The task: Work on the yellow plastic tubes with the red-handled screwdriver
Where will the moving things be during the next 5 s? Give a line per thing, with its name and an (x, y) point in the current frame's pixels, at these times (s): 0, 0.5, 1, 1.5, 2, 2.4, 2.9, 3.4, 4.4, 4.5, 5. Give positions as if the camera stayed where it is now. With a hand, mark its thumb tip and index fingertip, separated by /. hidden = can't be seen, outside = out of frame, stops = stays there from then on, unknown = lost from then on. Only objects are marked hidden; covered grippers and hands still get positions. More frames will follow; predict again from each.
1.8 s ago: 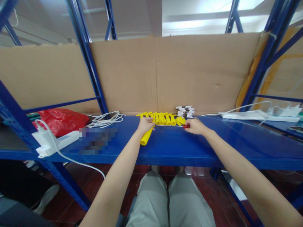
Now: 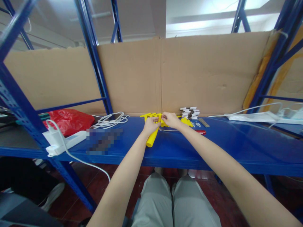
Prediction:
yellow plastic tube with flat head: (153, 135) (154, 134) (154, 133) (153, 134) (154, 134) (154, 134) (156, 132) (175, 124) (183, 123) (176, 123) (161, 124)
left hand: (161, 124)/(163, 119) (160, 122)/(161, 117) (162, 123)/(162, 117) (161, 123)/(162, 117) (161, 123)/(163, 118) (161, 123)/(163, 118) (164, 120)/(164, 115) (181, 114)/(182, 110) (188, 116)/(190, 114) (181, 114)/(182, 108) (168, 124)/(178, 121)
right hand: (162, 118)/(161, 118) (172, 116)/(170, 117) (206, 119)/(204, 121) (201, 124)/(200, 126) (199, 125)/(198, 126) (199, 125)/(198, 127) (199, 123)/(197, 124) (199, 121)/(197, 122) (199, 122)/(197, 125) (198, 120)/(196, 126) (196, 122)/(194, 127)

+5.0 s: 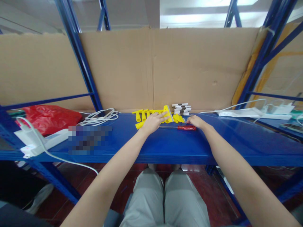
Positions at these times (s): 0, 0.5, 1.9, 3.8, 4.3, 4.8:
yellow plastic tube with flat head: (152, 120) (149, 121) (146, 122) (151, 121) stops
left hand: (159, 120)/(169, 117) (155, 120)/(164, 117) (151, 121)/(160, 119) (157, 120)/(165, 117) stops
right hand: (188, 118)/(186, 123) (184, 117)/(183, 120) (170, 120)/(168, 118) unknown

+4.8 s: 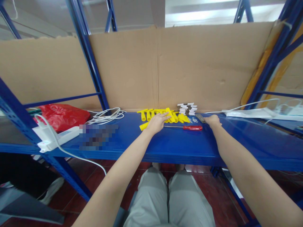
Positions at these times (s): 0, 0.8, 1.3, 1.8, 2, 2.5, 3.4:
left hand: (163, 120)/(171, 117) (163, 120)/(171, 117) (162, 120)/(171, 117) (164, 120)/(172, 118) (166, 120)/(172, 118) (169, 120)/(174, 121) (168, 121)/(175, 120)

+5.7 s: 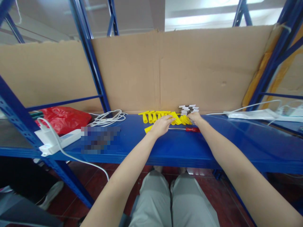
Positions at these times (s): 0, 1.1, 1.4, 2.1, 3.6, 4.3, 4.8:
yellow plastic tube with flat head: (161, 124) (170, 116) (179, 115) (178, 112) (137, 118) stops
left hand: (169, 121)/(175, 120) (168, 122)/(174, 116) (169, 123)/(173, 117) (165, 119)/(169, 114) (152, 116)/(153, 115) unknown

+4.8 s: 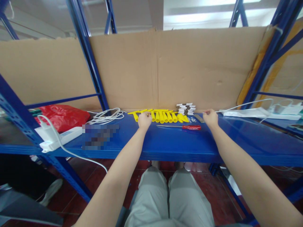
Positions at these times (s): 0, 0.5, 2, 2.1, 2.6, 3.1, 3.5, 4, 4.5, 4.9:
yellow plastic tube with flat head: (135, 117) (135, 117) (135, 117) (135, 117) (135, 117) (135, 117) (135, 115) (139, 110) (144, 99) (148, 101)
left hand: (148, 115)/(150, 113) (149, 115)/(150, 113) (149, 116)/(151, 114) (150, 116)/(152, 114) (146, 117)/(147, 114) (144, 120)/(141, 119) (142, 119)/(141, 117) (134, 112)/(134, 110) (138, 107)/(138, 106) (145, 108)/(146, 105)

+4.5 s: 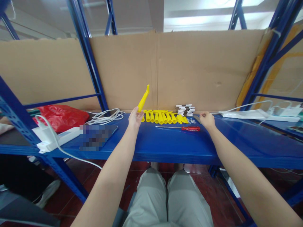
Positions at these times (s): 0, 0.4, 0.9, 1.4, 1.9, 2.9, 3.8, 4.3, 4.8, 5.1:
red-handled screwdriver: (183, 129) (183, 129) (183, 129) (183, 129) (182, 129) (201, 127) (213, 128) stops
yellow plastic tube with flat head: (143, 100) (147, 102) (143, 105) (148, 104) (150, 113) (151, 115) (158, 114) (167, 125) stops
thin metal blade: hidden hidden hidden hidden hidden hidden hidden (200, 119) (198, 114) (172, 121)
left hand: (137, 108)/(137, 107) (144, 109)/(146, 105) (153, 115)/(151, 107) (154, 106)/(151, 111) (154, 110)/(152, 113) (156, 112)/(153, 115) (161, 117)/(159, 117) (167, 128)/(169, 123) stops
right hand: (201, 117)/(198, 116) (200, 117)/(198, 116) (201, 117)/(198, 116) (201, 116)/(198, 116) (182, 123)/(182, 123) (202, 124)/(201, 123) (199, 119)/(203, 120) (197, 117)/(201, 120) (202, 111)/(200, 112) (179, 119)/(179, 121)

